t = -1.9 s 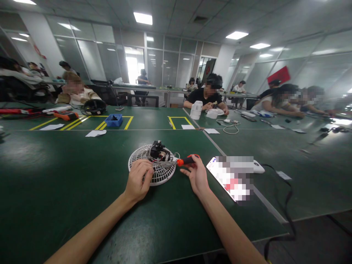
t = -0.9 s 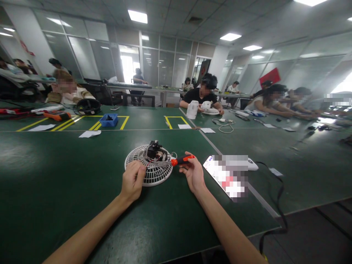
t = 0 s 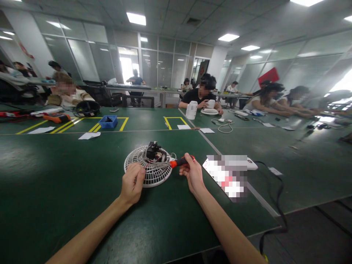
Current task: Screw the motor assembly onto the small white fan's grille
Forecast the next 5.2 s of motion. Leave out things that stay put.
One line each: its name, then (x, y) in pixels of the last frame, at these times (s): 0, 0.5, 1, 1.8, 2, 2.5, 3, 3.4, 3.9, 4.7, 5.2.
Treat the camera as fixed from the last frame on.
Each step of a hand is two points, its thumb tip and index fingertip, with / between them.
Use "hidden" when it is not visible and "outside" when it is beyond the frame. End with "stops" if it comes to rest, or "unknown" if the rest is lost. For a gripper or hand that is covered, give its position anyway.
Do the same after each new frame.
orange and black screwdriver: (173, 164) (173, 163) (175, 163) (176, 163) (176, 163) (177, 162) (187, 157) (185, 157) stops
white fan grille with motor assembly: (148, 164) (149, 164) (149, 164) (149, 164) (149, 164) (149, 165) (149, 165) (147, 170) (145, 172) stops
left hand: (142, 170)/(143, 181) (144, 169)/(143, 180) (145, 171)/(147, 176) (145, 171)/(145, 170) (145, 171)/(146, 169) (147, 171)/(146, 163) (154, 155)/(148, 144) (147, 159)/(141, 150) stops
right hand: (185, 153)/(184, 160) (184, 156)/(186, 154) (186, 156)/(187, 155) (188, 156)/(189, 156) (188, 156)/(189, 156) (189, 156)/(190, 156) (198, 154)/(200, 156) (196, 154)/(198, 157) (194, 155)/(196, 157) (195, 157)/(197, 159) (193, 154)/(197, 157)

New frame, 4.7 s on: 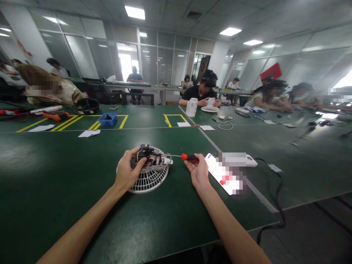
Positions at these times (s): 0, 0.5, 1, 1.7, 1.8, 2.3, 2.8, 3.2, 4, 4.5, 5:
white fan grille with motor assembly: (145, 168) (144, 169) (141, 171) (140, 170) (141, 170) (141, 170) (141, 170) (141, 169) (139, 172) stops
left hand: (144, 158)/(140, 149) (145, 158)/(140, 149) (151, 158)/(138, 145) (151, 156)/(141, 145) (152, 156)/(141, 146) (156, 155)/(147, 145) (154, 155)/(146, 146) (154, 154)/(146, 147) (151, 157)/(142, 149) stops
right hand: (194, 154)/(197, 156) (193, 151)/(197, 154) (194, 149)/(198, 152) (194, 151)/(198, 152) (193, 151)/(198, 152) (194, 147)/(198, 148) (194, 150)/(197, 150) (190, 147)/(193, 153) (188, 153)/(191, 154) (188, 150)/(192, 151) (192, 147)/(195, 147)

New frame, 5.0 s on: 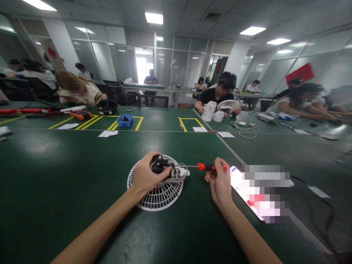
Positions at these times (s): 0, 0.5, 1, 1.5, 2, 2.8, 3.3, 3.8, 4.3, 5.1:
right hand: (216, 159)/(217, 159) (216, 159)/(215, 160) (214, 161)/(218, 159) (214, 165)/(219, 159) (213, 162)/(216, 160) (216, 165)/(220, 158) (212, 159)/(216, 168) (212, 157)/(217, 171) (215, 163)/(215, 163) (211, 165)/(214, 163)

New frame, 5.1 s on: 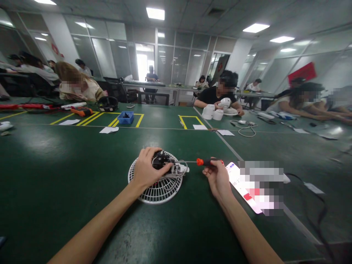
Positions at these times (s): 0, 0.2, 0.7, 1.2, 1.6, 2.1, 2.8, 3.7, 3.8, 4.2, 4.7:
right hand: (210, 161)/(213, 159) (211, 160)/(214, 160) (212, 155)/(213, 161) (218, 152)/(214, 157) (216, 152)/(217, 164) (216, 151)/(217, 165) (213, 153)/(215, 160) (211, 157)/(214, 159) (212, 159)/(216, 158) (212, 161)/(217, 160) (207, 155)/(210, 160)

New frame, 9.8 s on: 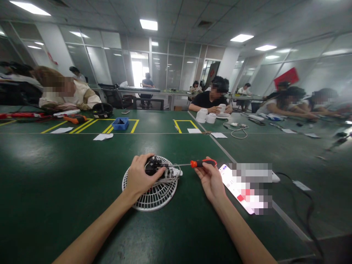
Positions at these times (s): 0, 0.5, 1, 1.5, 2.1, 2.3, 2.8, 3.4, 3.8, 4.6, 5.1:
orange and black screwdriver: (194, 164) (194, 166) (193, 164) (194, 164) (194, 164) (194, 164) (194, 163) (194, 165) (202, 166) (200, 175) (199, 184)
right hand: (202, 163)/(208, 158) (201, 159)/(208, 159) (201, 164)/(211, 157) (202, 161)/(211, 158) (204, 161)/(207, 160) (204, 158)/(206, 161) (203, 162)/(209, 157) (202, 159)/(205, 161) (210, 157)/(210, 163) (215, 159)/(206, 163) (206, 161)/(200, 163)

